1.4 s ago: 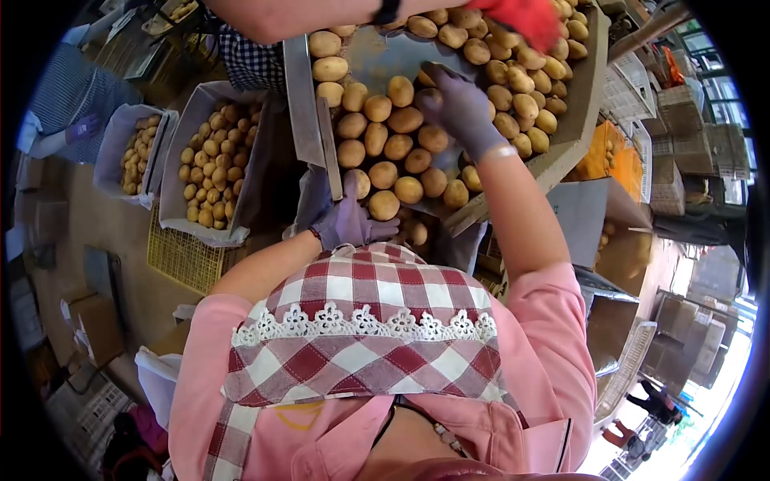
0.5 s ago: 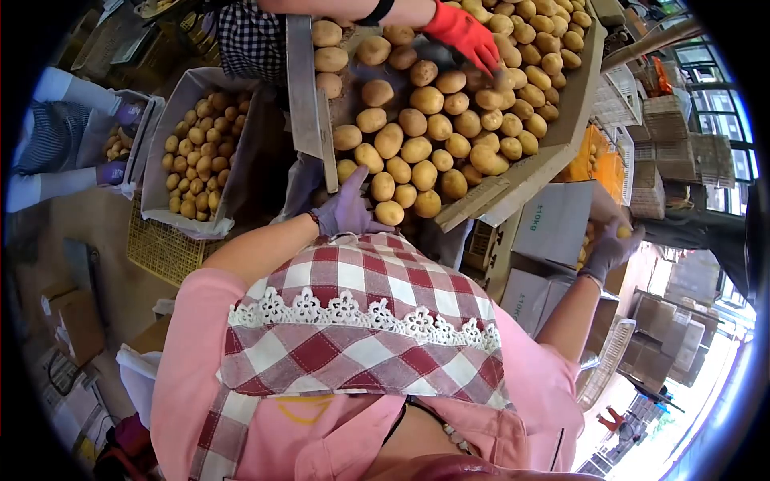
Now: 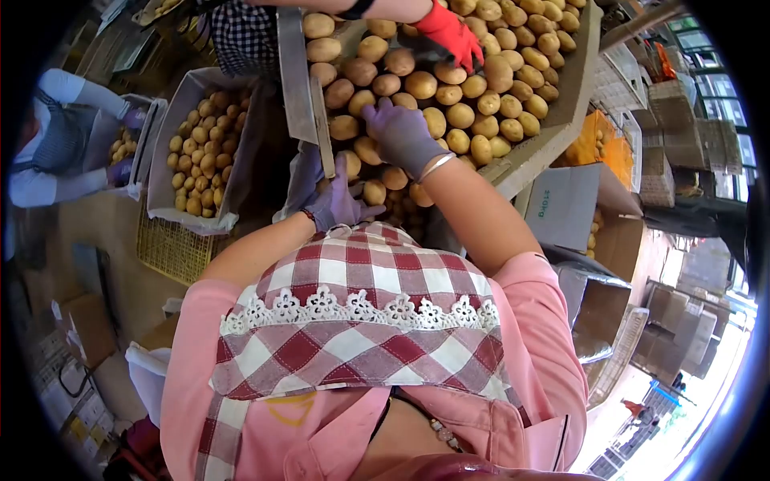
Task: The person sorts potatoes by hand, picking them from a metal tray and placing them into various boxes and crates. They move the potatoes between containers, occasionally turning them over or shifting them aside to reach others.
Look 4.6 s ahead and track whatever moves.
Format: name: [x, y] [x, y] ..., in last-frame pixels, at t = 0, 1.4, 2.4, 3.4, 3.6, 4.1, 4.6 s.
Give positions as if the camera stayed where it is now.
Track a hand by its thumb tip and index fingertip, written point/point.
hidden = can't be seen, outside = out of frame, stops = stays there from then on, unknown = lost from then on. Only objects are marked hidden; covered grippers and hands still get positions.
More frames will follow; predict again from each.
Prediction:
round yellow-brown potato: hidden hidden hidden [617, 357] [605, 323] [620, 319] [641, 387]
left hand: [341, 150]/[357, 173] [347, 146]/[367, 170] [367, 144]/[399, 162] [378, 124]/[416, 170] [377, 124]/[412, 169] [363, 121]/[399, 162] [374, 126]/[396, 151]
right hand: [382, 142]/[376, 117] [453, 127]/[479, 100] [463, 157]/[460, 137] [635, 354]/[635, 352] [616, 337]/[613, 315] [642, 333]/[628, 292] [596, 278]/[619, 280]

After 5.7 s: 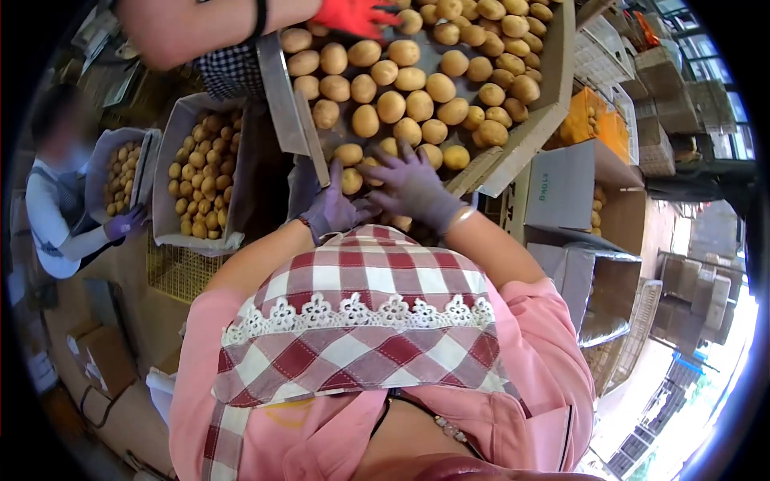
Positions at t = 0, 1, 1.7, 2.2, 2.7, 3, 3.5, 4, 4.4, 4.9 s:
oval yellow potato: hidden hidden hidden hidden hidden hidden hidden [364, 126] [352, 134] [606, 161]
left hand: [337, 157]/[368, 174] [335, 156]/[365, 175] [341, 155]/[373, 170] [362, 171]/[382, 182] [334, 157]/[376, 171] [346, 183]/[354, 183] [354, 193]/[363, 191] [336, 158]/[377, 173] [335, 162]/[371, 169] [354, 180]/[367, 185]
right hand: [377, 189]/[370, 160] [393, 156]/[391, 127] [374, 134]/[392, 102] [440, 92]/[461, 84] [350, 188]/[340, 154] [455, 114]/[473, 100] [345, 167]/[340, 142] [396, 145]/[421, 113] [366, 150]/[362, 127] [580, 151]/[593, 144]

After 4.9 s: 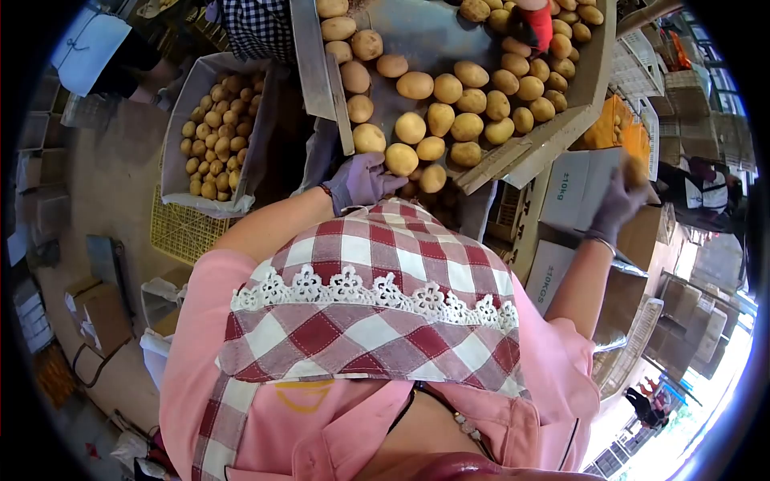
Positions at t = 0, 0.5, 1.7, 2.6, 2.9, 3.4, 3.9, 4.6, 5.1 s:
oval yellow potato: [634, 172] [672, 181] hidden hidden hidden hidden hidden hidden hidden
yellow potato: hidden hidden hidden hidden hidden hidden hidden [366, 127] [537, 156]
left hand: [381, 152]/[393, 159] [363, 134]/[386, 147] [385, 128]/[408, 153] [373, 167]/[382, 162] [369, 146]/[385, 154] [367, 138]/[390, 147] [364, 132]/[395, 152] [375, 136]/[398, 151] [367, 149]/[383, 149]
right hand: [611, 158]/[625, 153] [392, 172]/[390, 140] [650, 203]/[671, 203] [420, 143]/[422, 118] [458, 87]/[495, 65] [407, 140]/[404, 103] [399, 130]/[415, 91] [603, 151]/[624, 145] [372, 150]/[366, 135]

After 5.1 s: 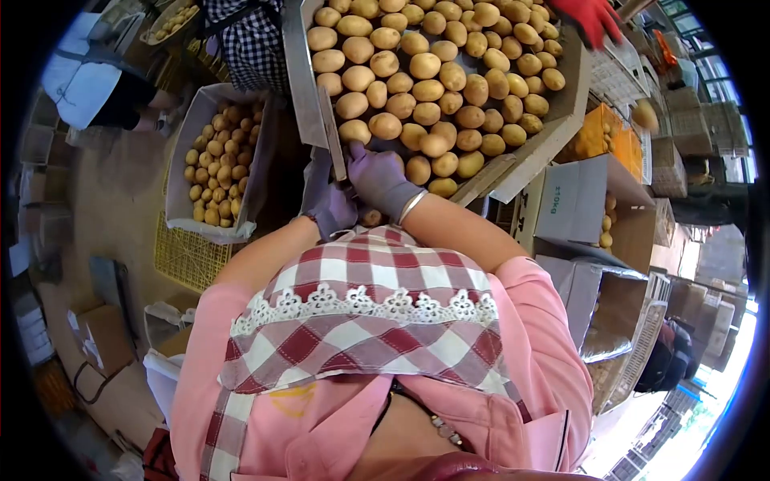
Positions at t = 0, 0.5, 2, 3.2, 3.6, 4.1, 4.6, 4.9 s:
yellow potato: [518, 167] [651, 201] hidden hidden hidden hidden hidden hidden
left hand: [358, 173]/[374, 172] [363, 155]/[385, 176] [351, 154]/[367, 172] [351, 151]/[382, 168] [350, 154]/[370, 170] [357, 151]/[389, 172] [361, 135]/[399, 151] [362, 153]/[394, 167]
right hand: [363, 174]/[356, 160] [629, 184]/[652, 189] [429, 95]/[463, 69] [419, 166]/[431, 130] [435, 137]/[455, 109] [387, 145]/[389, 118] [613, 175]/[638, 174] [360, 142]/[354, 127]

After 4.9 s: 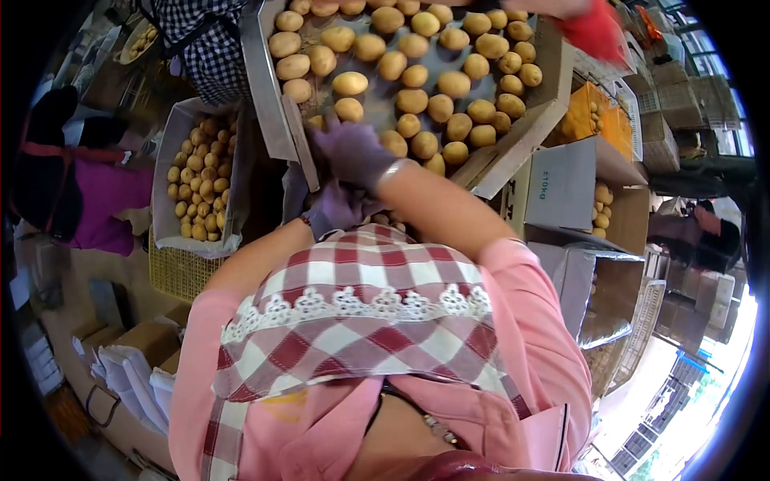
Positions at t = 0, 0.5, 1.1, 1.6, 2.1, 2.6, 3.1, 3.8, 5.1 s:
yellow-brown potato: [318, 125] [612, 166] hidden hidden hidden hidden hidden hidden hidden
oval yellow potato: hidden hidden hidden hidden [460, 57] [459, 62] [624, 187] hidden hidden
left hand: [337, 159]/[371, 169] [328, 151]/[368, 165] [354, 217]/[346, 201] [346, 172]/[364, 176] [336, 159]/[360, 169] [334, 156]/[366, 179] [334, 166]/[369, 176] [349, 169]/[368, 178] [313, 177]/[315, 172]
right hand: [332, 149]/[325, 134] [595, 160]/[617, 158] [349, 146]/[360, 101] [395, 196]/[382, 167] [450, 96]/[455, 86] [430, 97]/[446, 72] [608, 181]/[630, 183] [374, 220]/[372, 201] [355, 145]/[357, 108]

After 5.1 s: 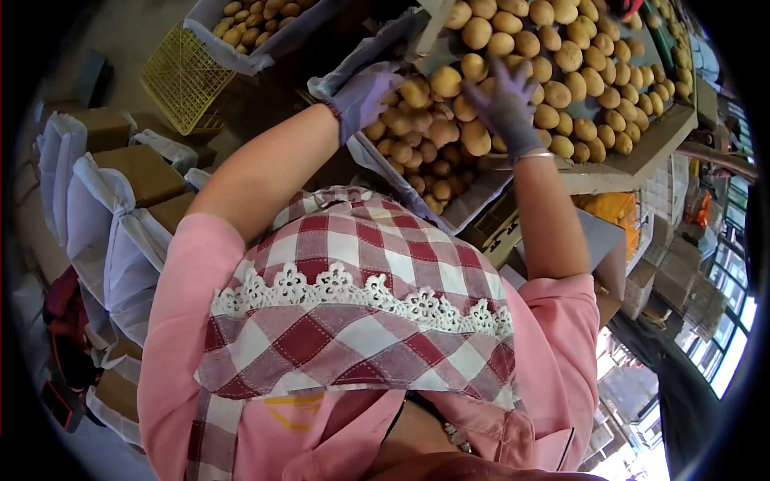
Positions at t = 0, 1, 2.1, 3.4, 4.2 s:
cardboard box with white liner: [154, 247] [159, 244] [216, 206] [214, 203] [286, 141]
left hand: [395, 76]/[397, 70] [175, 218]/[177, 218] [276, 233]/[273, 218] [268, 229]/[259, 210] [335, 194]/[326, 180]
right hand: [465, 83]/[496, 53] [545, 113]/[563, 96] unknown

